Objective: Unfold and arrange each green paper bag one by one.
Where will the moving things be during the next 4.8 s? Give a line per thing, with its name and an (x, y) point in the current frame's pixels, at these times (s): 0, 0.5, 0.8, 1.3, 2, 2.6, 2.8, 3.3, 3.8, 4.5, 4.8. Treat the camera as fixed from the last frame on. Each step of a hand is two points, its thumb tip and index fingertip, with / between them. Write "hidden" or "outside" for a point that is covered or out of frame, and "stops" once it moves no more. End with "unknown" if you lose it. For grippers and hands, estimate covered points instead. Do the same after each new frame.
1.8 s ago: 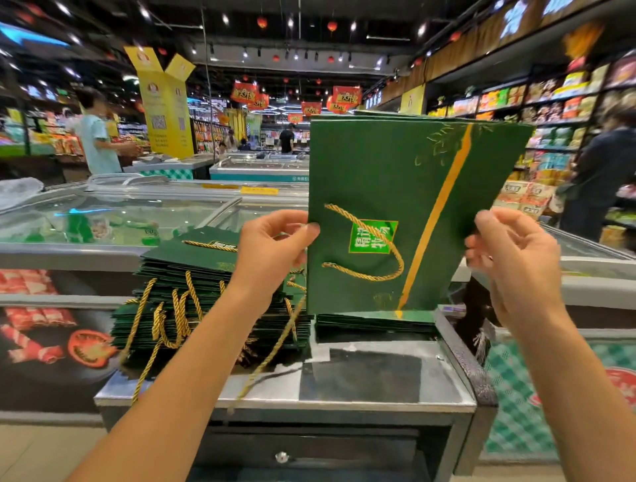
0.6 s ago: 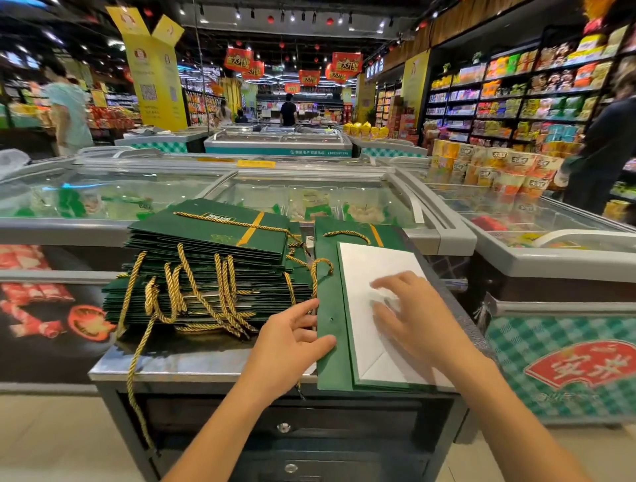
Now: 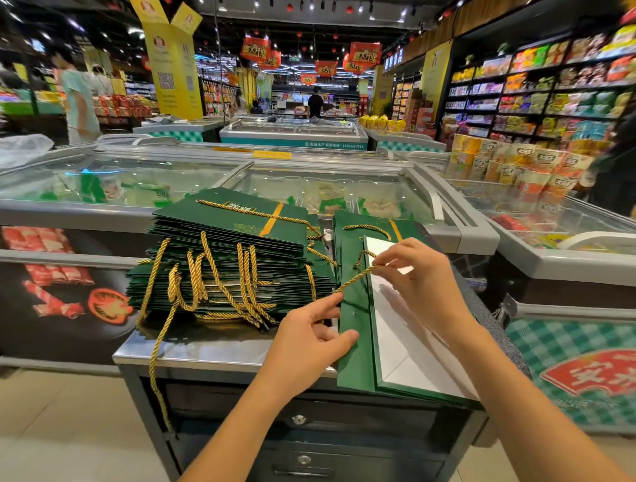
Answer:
green paper bag with gold rope handles: (402, 313) (405, 316) (402, 316) (403, 315) (410, 315) (406, 317) (408, 318) (412, 319) stops
left hand: (354, 336)/(347, 291) (352, 333)/(347, 296) (353, 334)/(346, 300) (354, 331)/(344, 299) (354, 327)/(348, 299) (338, 321)/(350, 295) (342, 322)/(351, 293) (353, 319)/(354, 293) (357, 317)/(363, 308) (333, 301)/(328, 288) (353, 336)/(351, 299)
right hand: (378, 272)/(378, 266) (436, 291)/(416, 279) (350, 290)/(348, 281) (404, 305)/(398, 300) (367, 308)/(360, 309) (368, 313)/(361, 313) (368, 314)/(357, 312) (368, 315)/(346, 304) (370, 315)/(358, 312) (368, 322)/(349, 310) (366, 316)/(356, 306)

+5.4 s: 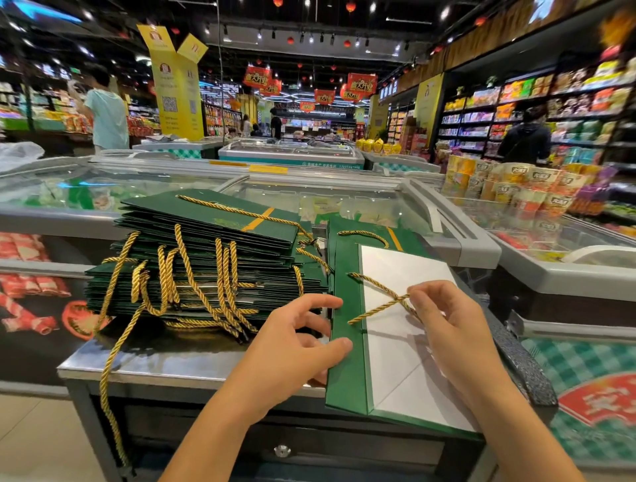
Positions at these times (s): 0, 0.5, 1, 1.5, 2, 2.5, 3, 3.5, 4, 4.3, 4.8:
green paper bag with gold rope handles: (407, 328) hidden hidden hidden (505, 170) (441, 219) (422, 225) (433, 204) stops
green paper bag with gold rope handles: (217, 215) (217, 215) (217, 215) (217, 215) (217, 215) (217, 215) (217, 215) (217, 215) (230, 213) (248, 209) (330, 267)
left hand: (347, 343)/(343, 301) (362, 322)/(362, 284) (447, 199)/(466, 168) (390, 273)/(394, 235) (362, 253)/(360, 228) (360, 258)/(351, 249) (371, 265)/(363, 245) (355, 232)/(350, 233) (171, 195)/(148, 214) (182, 212)/(176, 210) (247, 287)/(236, 266)
right hand: (412, 294)/(404, 294) (403, 280)/(397, 291) (529, 167)/(443, 189) (519, 257)/(507, 211) (477, 254)/(478, 237) (440, 261)/(437, 256) (394, 272)/(402, 252) (391, 248)/(396, 245) (271, 224)/(301, 251) (299, 225)/(312, 234) (411, 337)/(420, 324)

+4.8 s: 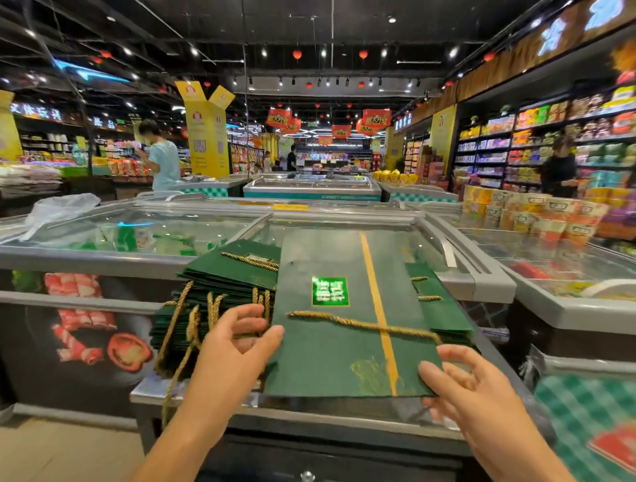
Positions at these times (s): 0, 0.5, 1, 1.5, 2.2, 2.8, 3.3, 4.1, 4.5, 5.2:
green paper bag with gold rope handles: (348, 310) (352, 349) (378, 380) (383, 403) (398, 426) (400, 427) (399, 426) (398, 425) (401, 426) (402, 419)
left hand: (280, 331)/(271, 313) (294, 369)/(294, 343) (317, 372)/(311, 336) (322, 359)/(316, 332) (346, 364)/(338, 351) (352, 368)/(349, 337) (340, 348)/(360, 330) (350, 348)/(367, 341) (339, 344)/(343, 351) (348, 372)/(338, 350)
right hand: (417, 375)/(426, 363) (428, 358)/(428, 354) (439, 365)/(448, 339) (408, 361)/(421, 363) (368, 344)/(368, 337) (371, 353)/(371, 360) (368, 352)/(369, 357) (368, 359)/(366, 344) (369, 359)/(369, 347) (366, 368)/(366, 346)

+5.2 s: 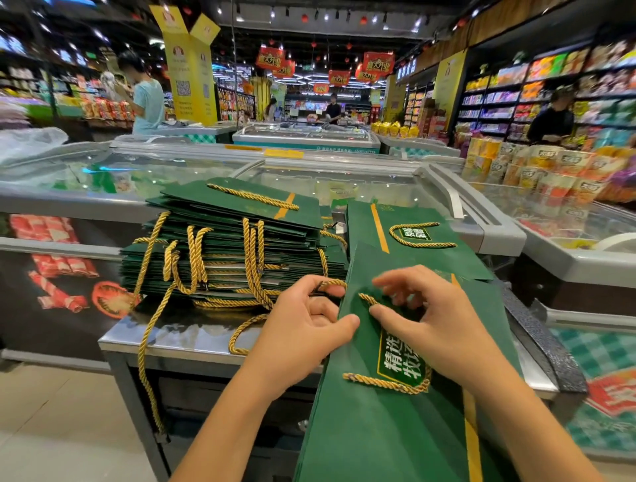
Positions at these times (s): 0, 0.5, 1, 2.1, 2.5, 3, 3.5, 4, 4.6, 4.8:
green paper bag with gold rope handles: (412, 368) (417, 372) (417, 368) (505, 141) (505, 217) (427, 297) (429, 318) (424, 324) (428, 314) (431, 314)
left hand: (354, 317)/(343, 293) (355, 317)/(344, 289) (350, 312)/(356, 304) (358, 135)/(366, 127) (343, 192)/(375, 190) (352, 308)/(347, 275) (358, 319)/(350, 288) (355, 316)/(347, 284) (357, 318)/(349, 288) (357, 318)/(349, 289)
right hand: (374, 313)/(376, 288) (419, 291)/(417, 296) (441, 281)/(441, 278) outside (626, 219)/(603, 215) (487, 341)/(476, 316) (360, 239)/(377, 251) (383, 231)/(380, 227) (363, 298)/(365, 284) (383, 296)/(384, 296)

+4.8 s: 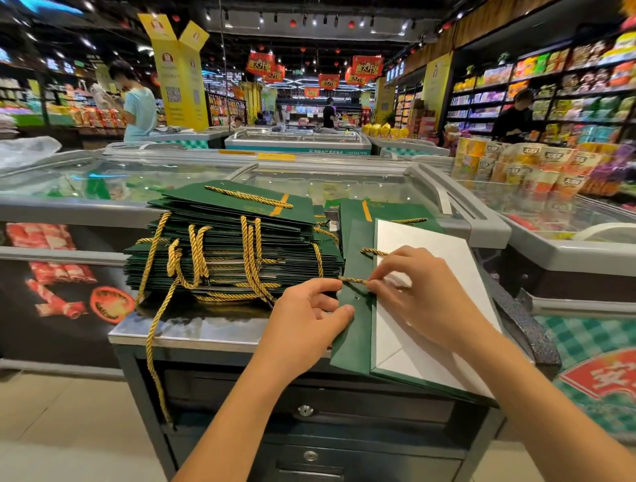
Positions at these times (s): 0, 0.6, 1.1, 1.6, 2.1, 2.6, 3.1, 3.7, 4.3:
green paper bag with gold rope handles: (417, 300) (408, 305) (403, 289) (387, 290) (388, 291) (388, 292) (402, 289) (436, 279) (582, 33)
left hand: (350, 307)/(342, 281) (350, 302)/(348, 280) (339, 298)/(357, 275) (358, 300)/(363, 271) (357, 291)/(362, 293) (350, 306)/(344, 258) (354, 317)/(349, 272) (355, 310)/(356, 286) (371, 216)/(377, 176)
right hand: (373, 285)/(374, 286) (369, 294)/(372, 293) (374, 296)/(370, 290) (372, 298)/(352, 278) (370, 300)/(359, 291) (371, 303)/(357, 286) (384, 312)/(376, 302) (420, 277)/(413, 270) (470, 186)/(464, 176)

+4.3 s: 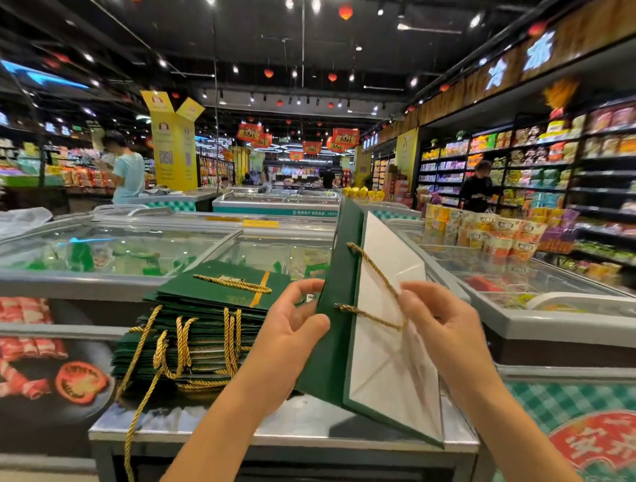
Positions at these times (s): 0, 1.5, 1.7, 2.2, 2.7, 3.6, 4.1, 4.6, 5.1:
green paper bag with gold rope handles: hidden (393, 267) (386, 273) (377, 283) (371, 299) stops
green paper bag with gold rope handles: (227, 285) (227, 285) (227, 285) (227, 285) (227, 285) (245, 279) (337, 339) (366, 370) (379, 408)
left hand: (329, 319)/(333, 287) (335, 306)/(335, 295) (326, 310)/(326, 301) (351, 304)/(342, 289) (353, 306)/(341, 297) (200, 280)/(181, 269) (275, 343)/(272, 338) (312, 398)/(309, 371) (320, 380)/(319, 378)
right hand: (406, 292)/(402, 282) (419, 311)/(413, 298) (410, 317)/(404, 304) (369, 311)/(373, 293) (370, 315)/(374, 303) (290, 289)/(300, 295) (401, 386)/(405, 379) (371, 380)/(365, 361) (374, 403)/(374, 404)

